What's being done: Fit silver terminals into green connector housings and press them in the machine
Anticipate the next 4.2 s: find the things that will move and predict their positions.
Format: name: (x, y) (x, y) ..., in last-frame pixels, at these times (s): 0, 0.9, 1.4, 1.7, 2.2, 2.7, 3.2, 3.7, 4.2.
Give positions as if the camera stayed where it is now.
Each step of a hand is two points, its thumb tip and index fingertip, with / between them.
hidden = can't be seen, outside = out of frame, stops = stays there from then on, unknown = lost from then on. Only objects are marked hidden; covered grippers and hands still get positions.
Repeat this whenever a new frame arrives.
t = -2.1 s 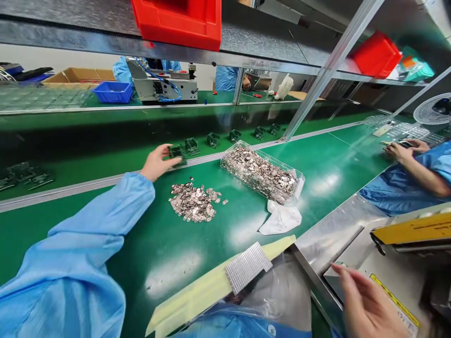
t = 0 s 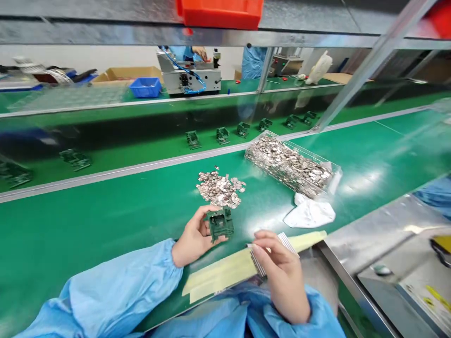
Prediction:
green connector housing: (221, 223) (252, 250) (247, 251) (258, 265) (307, 255) (299, 251) (293, 252) (299, 259) (322, 280)
left hand: (225, 237)/(216, 211) (245, 256)/(246, 237) (245, 251)/(243, 237) (250, 263)/(251, 247) (296, 252)/(289, 233) (284, 248)/(278, 231) (283, 253)/(280, 235) (283, 258)/(286, 242) (292, 269)/(290, 247)
right hand: (254, 246)/(253, 249) (253, 250)/(253, 256) (249, 251)/(253, 254) (260, 264)/(263, 268) (295, 259)/(284, 269) (276, 269)/(268, 279) (304, 267)/(298, 264) (293, 256)/(296, 266) (300, 265)/(304, 272)

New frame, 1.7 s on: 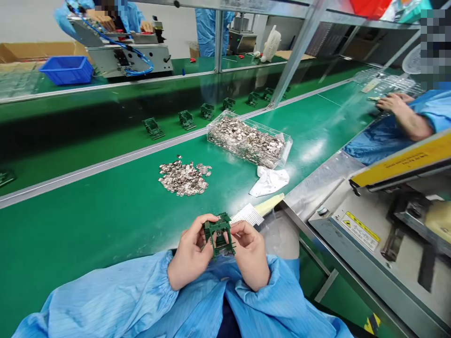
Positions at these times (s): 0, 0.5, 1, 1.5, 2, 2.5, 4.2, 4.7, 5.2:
green connector housing: hidden hidden hidden hidden hidden hidden (342, 244) (305, 228) (260, 210)
green connector housing: (219, 235) (261, 213) (255, 212) (251, 215) (256, 219) (271, 229) hidden hidden hidden
left hand: (217, 236)/(218, 222) (257, 214)/(251, 201) (248, 214)/(242, 202) (247, 219)/(244, 204) (248, 223)/(249, 209) (254, 229)/(252, 212) (338, 246)/(337, 223) unknown
right hand: (224, 234)/(229, 236) (258, 221)/(252, 232) (246, 234)/(242, 244) (263, 224)/(258, 224) (254, 218)/(257, 226) (259, 224)/(264, 229) outside outside outside

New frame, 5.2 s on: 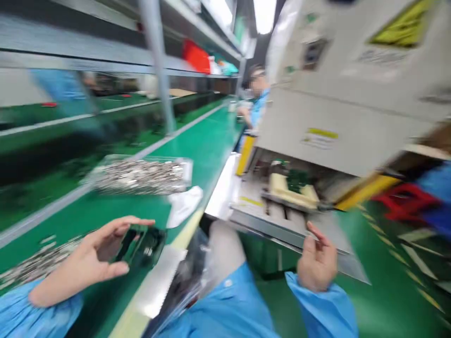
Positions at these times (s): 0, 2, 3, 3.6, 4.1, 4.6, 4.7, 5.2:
green connector housing: (142, 248) outside stops
green connector housing: hidden hidden (119, 287) (124, 294) (126, 296) (125, 304) (124, 305) (143, 292)
right hand: (304, 239)/(307, 231) (122, 247)/(136, 241) (128, 288)/(132, 290) (129, 287)/(133, 288) (130, 295)/(132, 294) (124, 303)/(135, 296) (123, 304)/(135, 298) (164, 275)/(170, 271)

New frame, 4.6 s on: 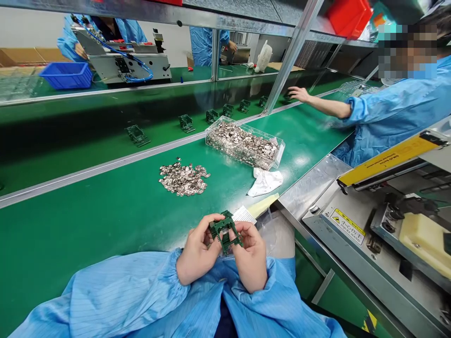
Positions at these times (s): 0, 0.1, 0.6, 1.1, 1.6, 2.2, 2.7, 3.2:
green connector housing: (225, 232) (225, 233) (236, 233) (249, 204) (249, 204) (255, 210) (275, 228) outside
left hand: (224, 235)/(224, 220) (224, 235)/(224, 220) (234, 234)/(233, 219) (252, 209)/(248, 195) (250, 210)/(246, 196) (251, 214)/(252, 201) (264, 229)/(272, 214) outside
right hand: (228, 232)/(232, 232) (228, 232)/(232, 233) (253, 234)/(253, 233) (252, 221)/(246, 234) (247, 233)/(249, 242) (255, 210)/(254, 214) (278, 242)/(289, 209) outside

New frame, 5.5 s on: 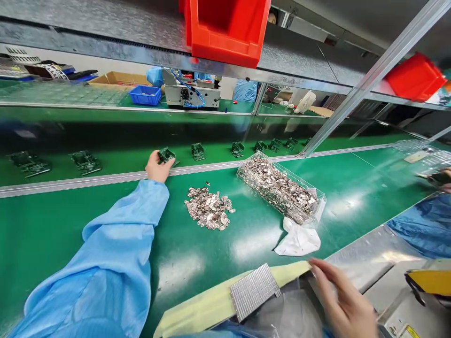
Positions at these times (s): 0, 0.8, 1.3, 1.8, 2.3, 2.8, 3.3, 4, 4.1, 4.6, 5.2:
green connector housing: (166, 156) (184, 149) stops
green connector housing: (85, 162) (87, 157) (134, 203) (161, 222) (219, 268) (221, 277) (219, 276) (220, 284) (223, 287) (264, 296) (285, 276)
left hand: (174, 158)/(162, 148) (101, 159)/(79, 150) (147, 209)/(139, 194) (168, 235)/(166, 202) (226, 290)/(219, 252) (219, 281)/(224, 260) (218, 277)/(221, 258) (218, 283)/(221, 264) (220, 286)/(223, 266) (262, 296)/(259, 271) (279, 277)/(277, 256)
right hand: (315, 274)/(308, 262) (243, 221)/(243, 221) unknown

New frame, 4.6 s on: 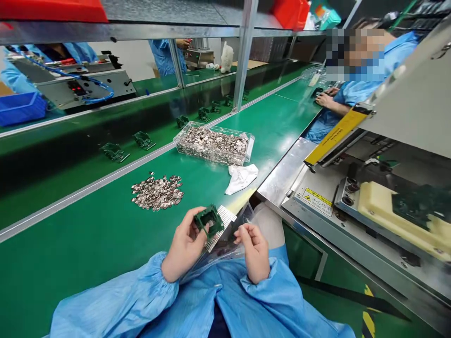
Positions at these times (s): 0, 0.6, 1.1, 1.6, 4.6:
green connector housing: (419, 207) (419, 207) (419, 207) (419, 207) (94, 155)
green connector housing: (209, 223) (226, 203) (222, 204) (228, 209) hidden
left hand: (213, 224)/(209, 211) (227, 206)/(223, 194) (222, 207)/(218, 195) (224, 213)/(224, 199) (107, 156)/(81, 153)
right hand: (238, 225)/(235, 229) (233, 220)/(231, 233) (235, 231)/(232, 236) (228, 208)/(227, 212) (220, 186)/(219, 185)

